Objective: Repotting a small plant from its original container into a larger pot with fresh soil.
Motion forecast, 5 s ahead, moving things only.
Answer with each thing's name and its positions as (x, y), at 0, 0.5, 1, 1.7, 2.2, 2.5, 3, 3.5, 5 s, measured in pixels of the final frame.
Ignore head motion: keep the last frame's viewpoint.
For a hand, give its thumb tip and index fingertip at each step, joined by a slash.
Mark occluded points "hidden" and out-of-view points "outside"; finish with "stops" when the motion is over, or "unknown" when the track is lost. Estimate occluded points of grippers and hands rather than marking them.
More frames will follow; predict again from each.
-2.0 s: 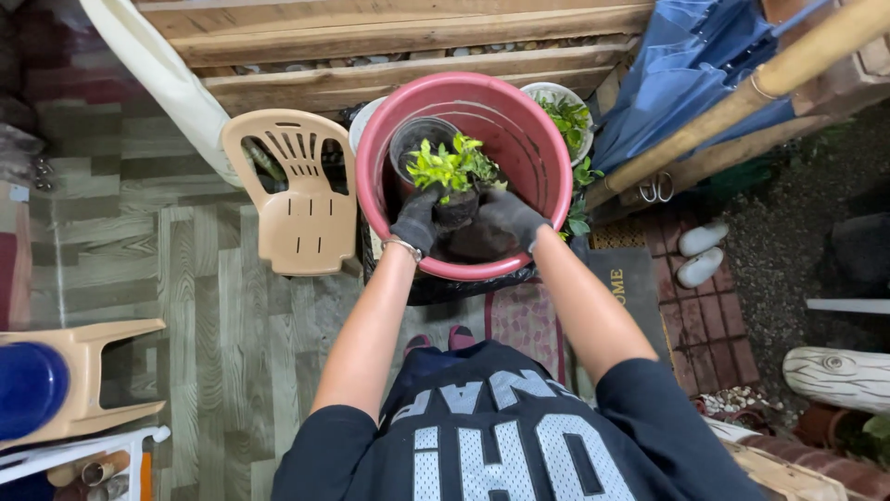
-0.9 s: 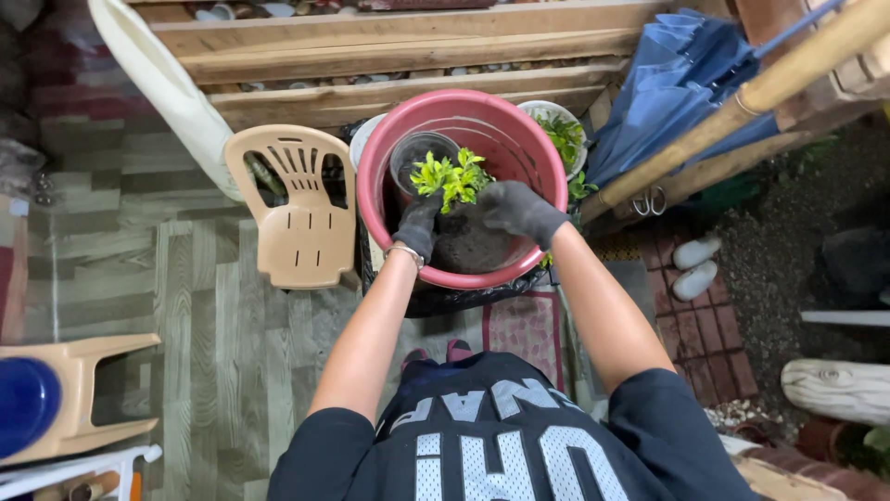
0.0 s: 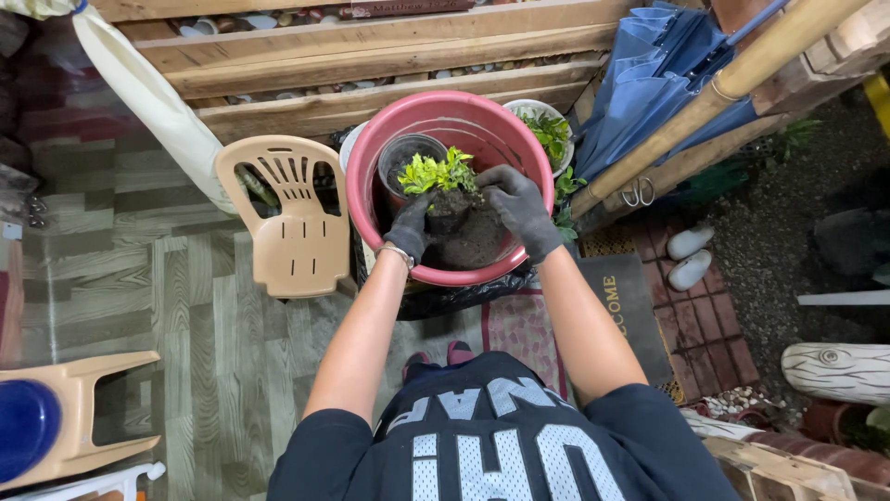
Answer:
yellow-green leafy plant in black nursery bag: (439, 185) (452, 190) (459, 184) (449, 193) (448, 193) (454, 190) (448, 175) (457, 188) (446, 194)
left hand: (431, 191)/(440, 187) (446, 199)/(456, 193) (451, 205)/(438, 184) (434, 210)/(437, 201) (431, 214)/(432, 205) (431, 202)/(439, 193) (423, 188)/(441, 190) (413, 180)/(438, 183) (442, 210)/(447, 210)
right hand: (484, 197)/(475, 182) (468, 214)/(458, 193) (471, 205)/(469, 190) (460, 210)/(458, 193) (456, 218)/(459, 189) (455, 227)/(454, 186) (450, 228)/(461, 187) (442, 231)/(469, 179) (460, 217)/(454, 204)

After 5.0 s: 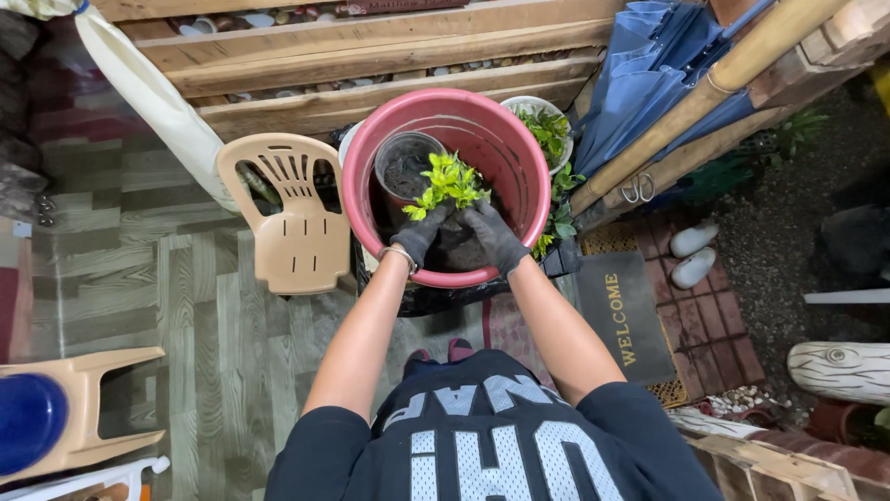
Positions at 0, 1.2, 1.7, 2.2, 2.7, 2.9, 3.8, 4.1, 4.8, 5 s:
yellow-green leafy plant in black nursery bag: (448, 192) (458, 184) (451, 181) (440, 179) (436, 189) (440, 192) (460, 190) (454, 210) (460, 215) (441, 198)
left hand: (444, 207)/(449, 208) (448, 211)/(446, 193) (429, 220)/(438, 205) (435, 196)/(429, 181) (457, 219)/(456, 204) (460, 221)/(454, 199) (425, 196)/(429, 186) (441, 213)/(442, 192) (441, 215)/(440, 194) (423, 210)/(425, 189)
right hand: (461, 214)/(455, 202) (460, 205)/(466, 181) (470, 200)/(468, 185) (459, 206)/(463, 182) (464, 206)/(459, 192) (470, 201)/(459, 191) (474, 190)/(446, 189) (467, 195)/(450, 189) (464, 204)/(456, 194) (463, 198)/(444, 188)

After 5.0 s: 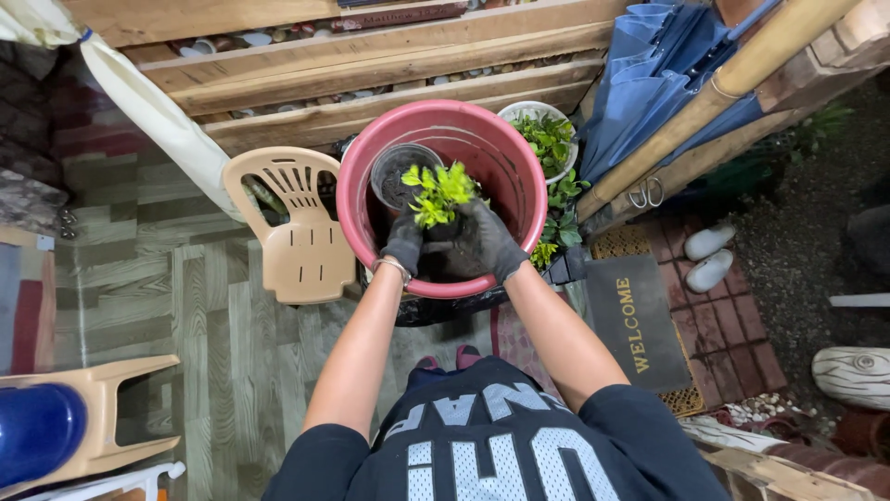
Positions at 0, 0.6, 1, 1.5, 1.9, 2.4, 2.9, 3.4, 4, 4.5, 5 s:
yellow-green leafy plant in black nursery bag: (439, 200) (441, 189) (448, 192) (451, 196) (452, 196) (444, 196) (455, 229) (451, 215) (450, 194) (445, 189) (443, 188)
left hand: (422, 213)/(425, 191) (416, 203)/(422, 192) (422, 194)/(442, 196) (429, 204)/(444, 202) (433, 203)/(448, 201) (422, 200)/(442, 200) (440, 205)/(448, 201) (427, 201)/(448, 198) (428, 205)/(444, 204) (421, 200)/(441, 195) (435, 206)/(444, 192)
right hand: (460, 200)/(442, 190) (442, 225)/(454, 186) (455, 220)/(446, 192) (461, 201)/(442, 195) (457, 206)/(450, 193) (466, 204)/(459, 192) (459, 202)/(442, 195) (467, 199)/(446, 198) (456, 213)/(453, 203) (459, 208)/(458, 192) (465, 205)/(462, 193)

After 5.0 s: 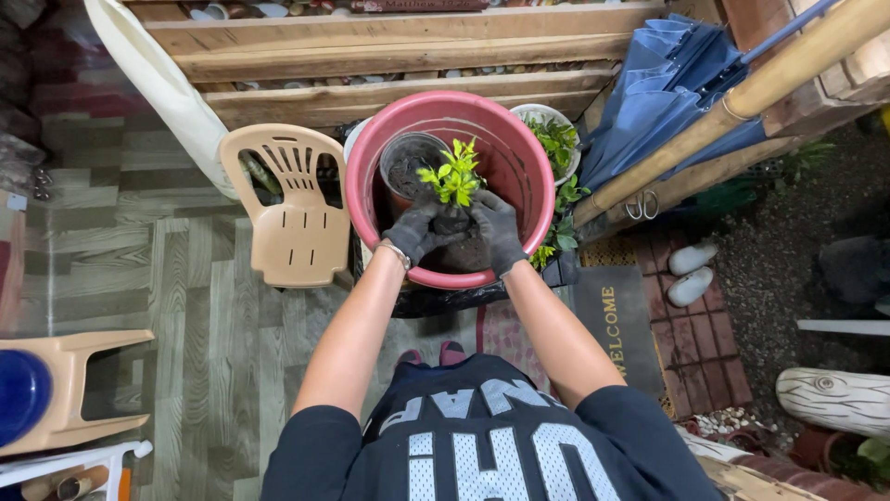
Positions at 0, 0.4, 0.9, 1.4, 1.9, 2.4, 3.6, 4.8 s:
yellow-green leafy plant in black nursery bag: (452, 186) (464, 174) (469, 180) (480, 184) (484, 176) (509, 168) (481, 183) (490, 192)
left hand: (444, 204)/(452, 191) (445, 205)/(446, 175) (450, 197)/(462, 189) (432, 182)/(467, 184) (426, 186)/(455, 190) (435, 190)/(448, 208) (450, 186)/(471, 179) (447, 190)/(475, 180)
right hand: (472, 206)/(468, 193) (465, 211)/(470, 181) (454, 222)/(478, 182) (458, 218)/(500, 166) (457, 210)/(501, 154) (472, 211)/(487, 181) (486, 223)/(497, 211) (490, 220)/(494, 219)

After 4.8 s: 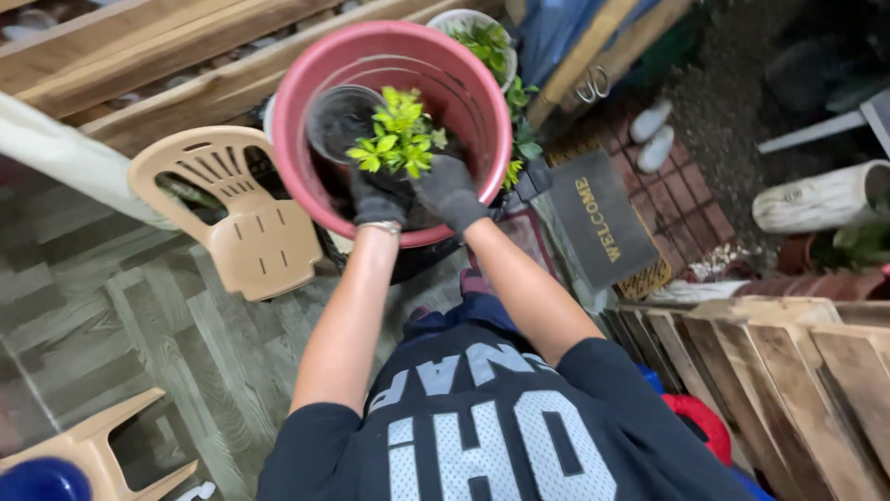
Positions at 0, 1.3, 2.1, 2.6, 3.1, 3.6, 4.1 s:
yellow-green leafy plant in black nursery bag: (395, 142) (529, 206) (541, 205) stops
large pink plastic basin: (391, 134) (375, 115) (341, 106) (349, 116) (373, 170) (386, 200) (373, 211)
crumpled black plastic nursery bag: hidden (318, 128) (318, 128) (318, 128) (318, 128) (358, 180) (356, 187)
left hand: (354, 151)/(381, 131) (323, 170)/(348, 161) (309, 165)/(325, 151) (346, 165)/(349, 151) (314, 184)/(318, 171) (351, 181)/(356, 178) (351, 182)/(348, 176)
right hand: (408, 171)/(413, 168) (531, 215)/(530, 214) (551, 174)/(541, 180) (438, 107)/(422, 111) (395, 164)/(405, 140) (412, 136)/(411, 133) (419, 175)/(419, 153)

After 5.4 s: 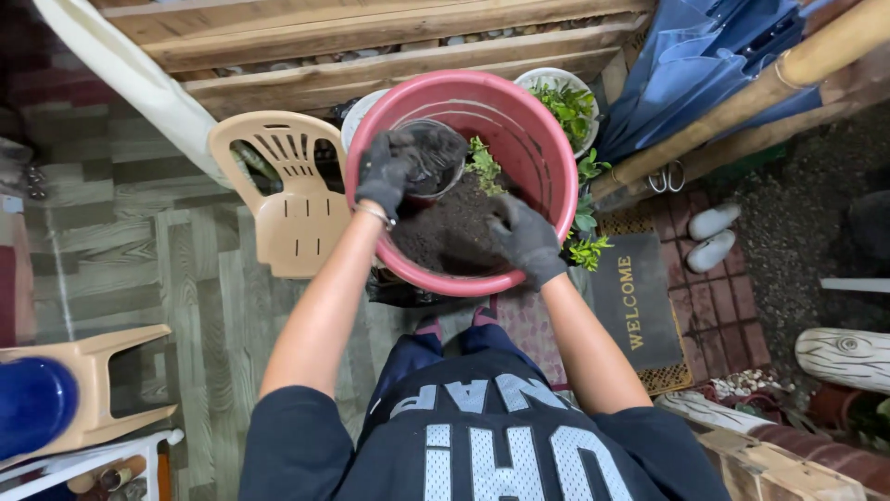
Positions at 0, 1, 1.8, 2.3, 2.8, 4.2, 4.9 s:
crumpled black plastic nursery bag: (430, 150) (501, 214) (472, 209) (460, 205) (451, 196) (448, 212) (463, 225)
left hand: (412, 159)/(409, 141) (492, 229)/(494, 201) (451, 206)/(455, 199) (447, 197)/(445, 189) (426, 192)/(425, 193) (429, 201)/(435, 188) (453, 211)/(458, 203)
right hand: (490, 219)/(497, 199) (525, 193)/(516, 190) (488, 201)/(487, 204) (485, 187)/(487, 180) (472, 191)/(481, 188) (431, 201)/(428, 181) (504, 199)/(491, 194)

